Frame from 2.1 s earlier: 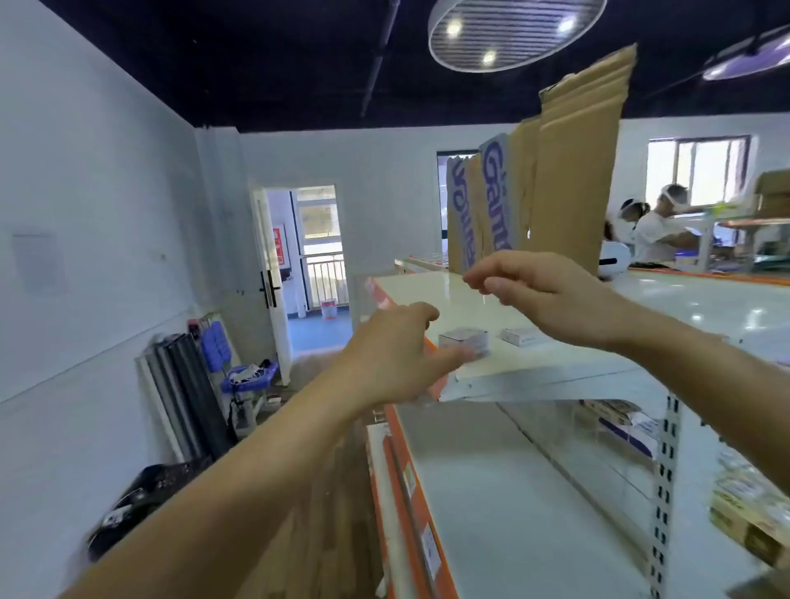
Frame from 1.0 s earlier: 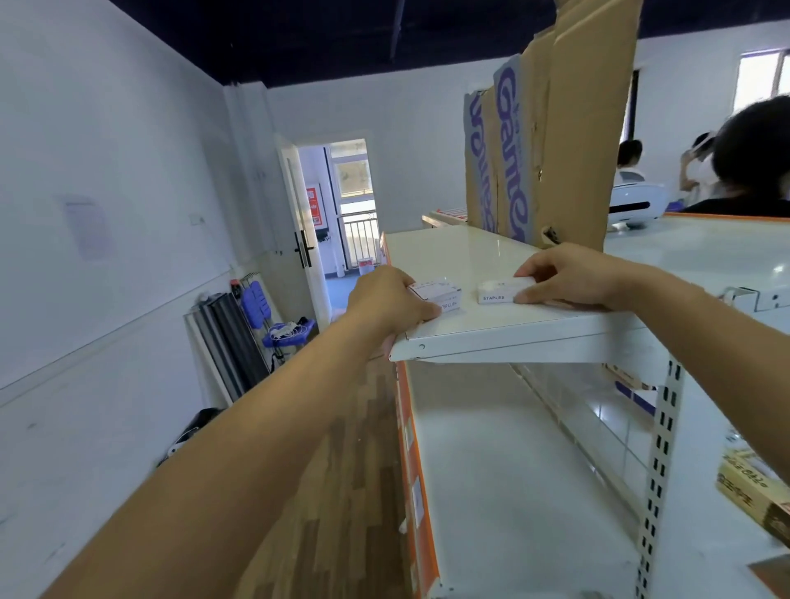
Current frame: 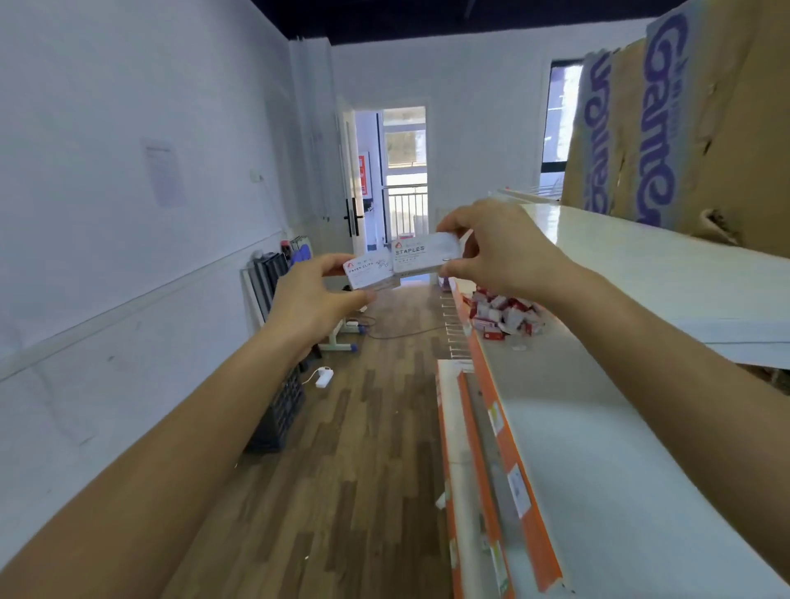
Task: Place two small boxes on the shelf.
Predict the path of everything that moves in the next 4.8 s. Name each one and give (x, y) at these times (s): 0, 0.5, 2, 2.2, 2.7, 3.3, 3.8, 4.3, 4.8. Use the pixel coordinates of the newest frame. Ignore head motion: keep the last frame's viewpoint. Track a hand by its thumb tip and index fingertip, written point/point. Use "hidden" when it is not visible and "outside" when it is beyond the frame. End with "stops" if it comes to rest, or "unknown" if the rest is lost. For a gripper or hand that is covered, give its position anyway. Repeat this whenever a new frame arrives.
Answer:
small white paper clips box: (368, 269) (311, 325) (385, 290) (397, 285) (429, 274) (473, 274) (486, 275) (497, 275) (504, 276)
flat white staples box: (426, 253) (357, 319) (403, 290) (413, 286) (441, 273) (479, 273) (489, 278) (506, 278) (518, 281)
left hand: (373, 290)/(357, 251) (302, 344)/(303, 311) (381, 290)/(383, 281) (391, 285)/(396, 277) (424, 273)/(429, 266) (465, 272)/(474, 266) (479, 273)/(489, 269) (490, 272)/(500, 268) (497, 273)/(506, 269)
right hand: (436, 267)/(435, 236) (365, 331)/(363, 303) (403, 294)/(406, 283) (411, 289)/(416, 280) (441, 277)/(446, 269) (477, 276)/(485, 270) (486, 279)/(497, 276) (504, 279)/(512, 279) (515, 282)/(521, 283)

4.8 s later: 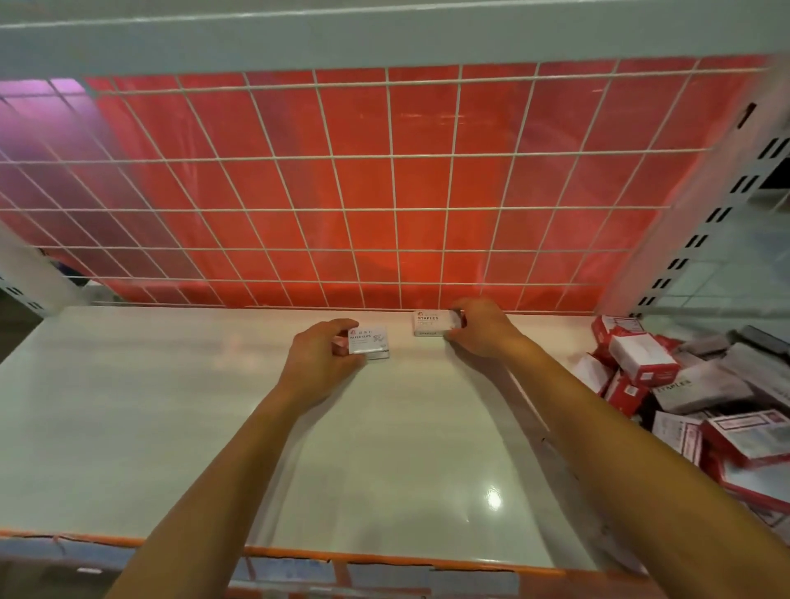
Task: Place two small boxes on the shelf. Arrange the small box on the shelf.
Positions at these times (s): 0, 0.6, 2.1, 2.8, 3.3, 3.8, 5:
small white paper clips box: (368, 343) (369, 336) (356, 376) (359, 383) (358, 393) (352, 399) (363, 392)
flat white staples box: (436, 322) (420, 338) (412, 381) (415, 398) (419, 398) (417, 395) (428, 402)
left hand: (362, 359)/(356, 325) (363, 356)/(362, 323) (350, 401)/(355, 360) (356, 393)/(362, 366) (372, 410)/(365, 387) (368, 410)/(368, 376) (369, 410)/(371, 383)
right hand: (445, 333)/(445, 319) (430, 356)/(429, 322) (422, 407)/(422, 370) (419, 405)/(404, 386) (414, 406)/(408, 398) (419, 406)/(417, 396) (429, 410)/(415, 395)

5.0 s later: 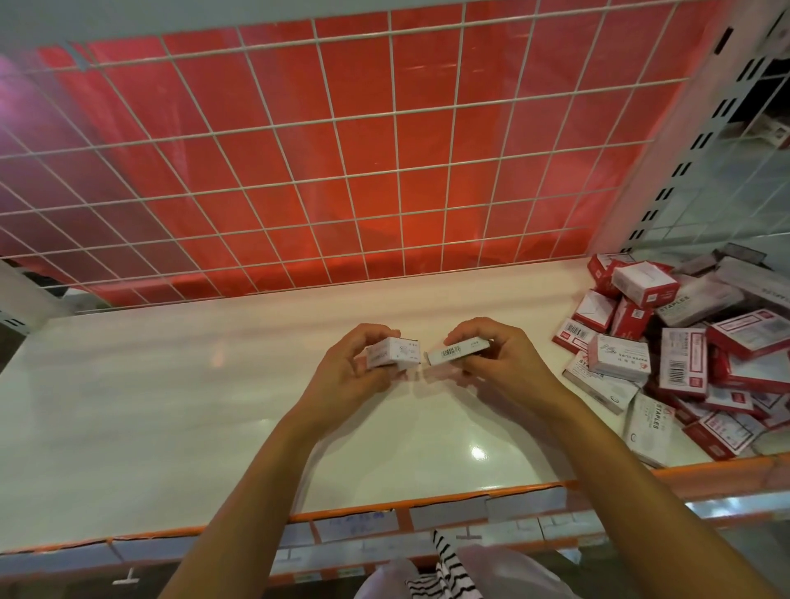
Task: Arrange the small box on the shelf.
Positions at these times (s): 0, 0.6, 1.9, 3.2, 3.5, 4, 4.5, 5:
small white paper clips box: (393, 353) (391, 352) (386, 332) (367, 310) (356, 305) (316, 296) (314, 314) (301, 296)
flat white staples box: (457, 352) (451, 346) (443, 316) (433, 285) (424, 287) (441, 283) stops
left hand: (400, 369)/(400, 342) (394, 376)/(395, 330) (388, 355)/(386, 313) (370, 328)/(370, 293) (360, 322)/(359, 288) (337, 294)/(303, 289) (300, 337)/(296, 281) (296, 310)/(298, 284)
right hand: (458, 360)/(444, 348) (456, 366)/(447, 324) (454, 315)/(441, 284) (444, 292)/(425, 267) (418, 293)/(409, 265) (320, 329)/(326, 277) (302, 332)/(311, 299) (346, 337)/(347, 306)

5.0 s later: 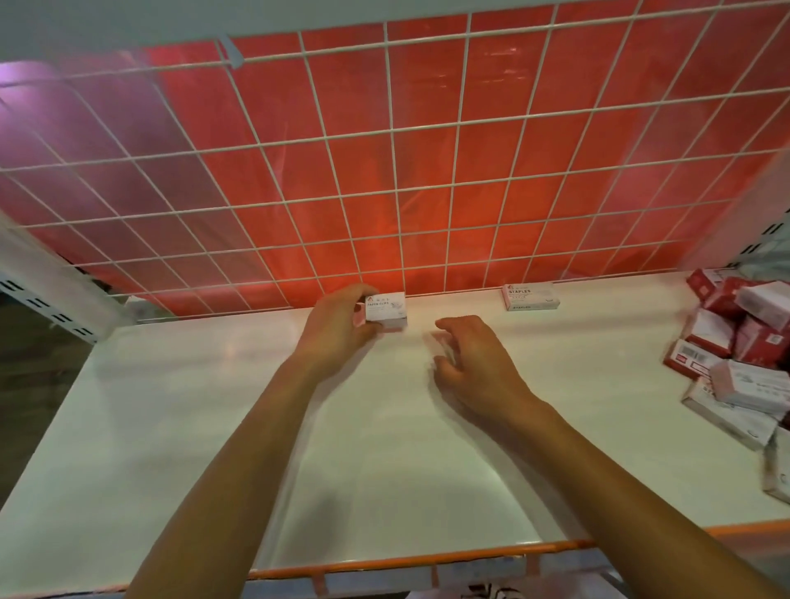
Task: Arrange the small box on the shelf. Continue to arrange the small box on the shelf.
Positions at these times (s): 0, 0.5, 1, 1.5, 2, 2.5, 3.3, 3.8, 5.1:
small white paper clips box: (750, 387) (750, 387) (750, 387) (750, 387) (750, 387) (750, 387) (750, 387) (768, 391) (564, 376)
left hand: (382, 325)/(383, 297) (376, 319)/(388, 290) (379, 320)/(388, 295) (391, 333)/(380, 285) (488, 376)/(473, 327) (614, 391)/(608, 341) (732, 400)/(724, 349) (758, 405)/(741, 363) (547, 395)/(517, 339)
right hand: (439, 355)/(437, 322) (438, 370)/(435, 349) (441, 371)/(436, 353) (454, 373)/(450, 355) (501, 382)/(496, 353) (621, 398)/(611, 356) (752, 393)/(724, 357) (784, 408)/(768, 365) (565, 391)/(566, 341)

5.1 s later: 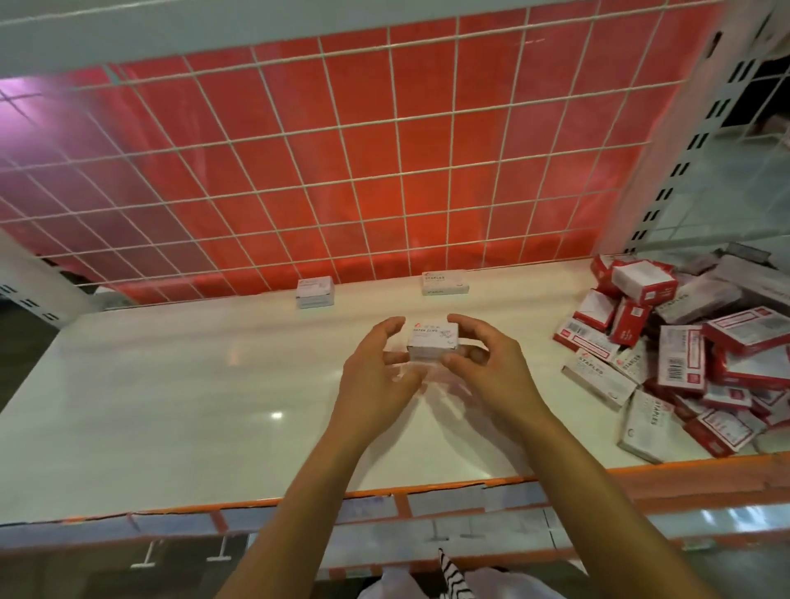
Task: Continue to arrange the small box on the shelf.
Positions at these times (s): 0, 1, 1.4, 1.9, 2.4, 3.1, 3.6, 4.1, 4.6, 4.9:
small white paper clips box: (433, 341) (281, 328) (258, 308) (276, 292) stops
flat white staples box: (599, 378) (599, 378) (599, 378) (599, 378) (599, 378) (599, 378) (599, 378) (599, 378) (599, 378) (569, 381)
left hand: (425, 359)/(404, 312) (285, 338)/(278, 312) (256, 322)/(254, 293) (274, 308)/(274, 283) (293, 311)/(295, 275) (312, 307)/(303, 275) (393, 328)/(386, 294) (493, 355)/(490, 318) (576, 385)/(592, 344) (567, 382)/(564, 364)
right hand: (441, 356)/(446, 313) (338, 354)/(330, 332) (319, 333)/(315, 313) (324, 308)/(308, 275) (325, 304)/(315, 270) (324, 314)/(327, 275) (384, 336)/(394, 296) (493, 368)/(494, 328) (604, 386)/(600, 344) (593, 389)/(590, 345)

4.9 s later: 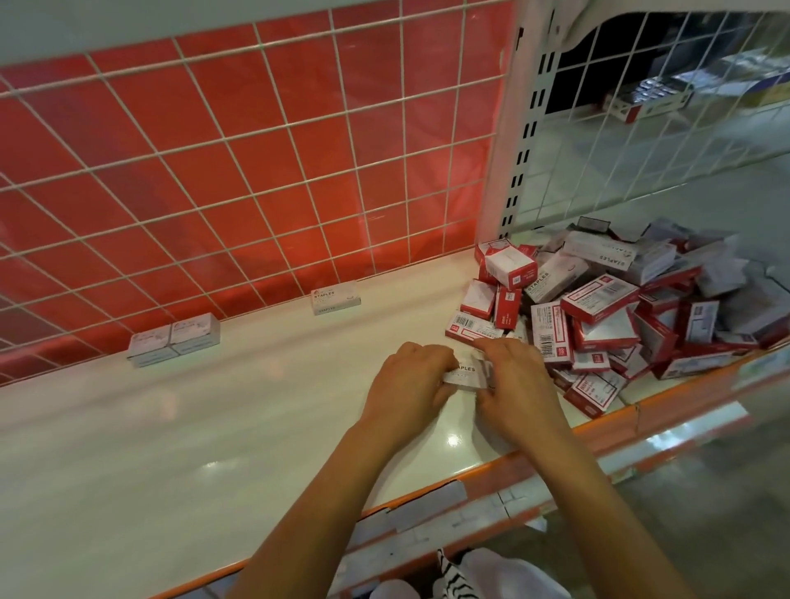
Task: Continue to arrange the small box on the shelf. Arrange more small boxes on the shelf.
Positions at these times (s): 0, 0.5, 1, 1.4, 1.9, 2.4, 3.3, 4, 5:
flat white staples box: (467, 373) (420, 369) (383, 371) (364, 370) (343, 356) (342, 362) (344, 364) (306, 341) (306, 308)
left hand: (460, 377)/(456, 359) (398, 378)/(398, 359) (360, 388)/(349, 353) (339, 387)/(330, 360) (318, 368)/(311, 346) (303, 368)/(306, 362) (305, 371)/(304, 356) (293, 351)/(286, 317) (313, 316)/(314, 297)
right hand: (484, 379)/(476, 336) (441, 378)/(435, 339) (405, 382)/(397, 340) (383, 382)/(378, 342) (355, 374)/(357, 338) (357, 346)/(347, 366) (365, 351)/(342, 357) (345, 334)/(336, 327) (340, 304)/(332, 287)

